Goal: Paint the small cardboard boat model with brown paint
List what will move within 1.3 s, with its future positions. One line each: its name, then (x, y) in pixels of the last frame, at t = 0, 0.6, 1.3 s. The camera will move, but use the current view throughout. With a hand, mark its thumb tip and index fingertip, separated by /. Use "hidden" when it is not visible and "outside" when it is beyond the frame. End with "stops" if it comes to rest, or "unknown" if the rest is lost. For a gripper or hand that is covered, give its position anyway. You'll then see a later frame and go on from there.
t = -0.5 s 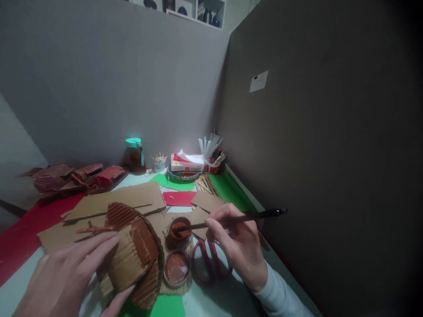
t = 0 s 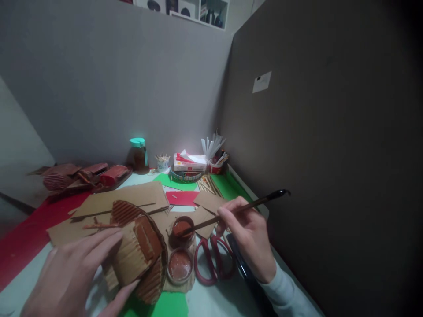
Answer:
small cardboard boat model: hidden (139, 253) (147, 265)
long paintbrush: (235, 211) (236, 209) (252, 225)
right hand: (215, 203)/(223, 220) (219, 197)/(225, 216) (242, 218)/(239, 229)

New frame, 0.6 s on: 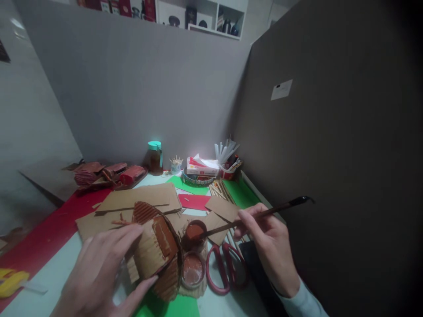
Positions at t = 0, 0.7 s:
small cardboard boat model: (156, 251) (164, 264)
long paintbrush: (252, 217) (272, 236)
left hand: (140, 261)/(141, 229) (150, 271)/(152, 239)
right hand: (236, 204)/(241, 223) (261, 228)/(257, 238)

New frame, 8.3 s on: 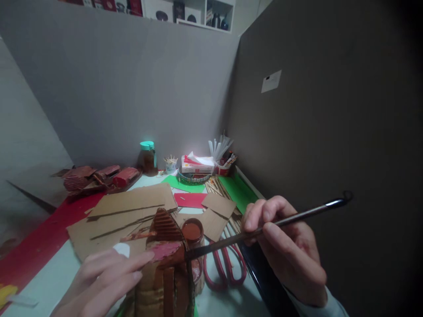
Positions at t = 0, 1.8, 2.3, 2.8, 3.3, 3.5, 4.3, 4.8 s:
small cardboard boat model: hidden (155, 257) (151, 247) (154, 245) (154, 251) (154, 255) stops
long paintbrush: (261, 231) hidden hidden (301, 228) (271, 224) (267, 223) (247, 220) (244, 214)

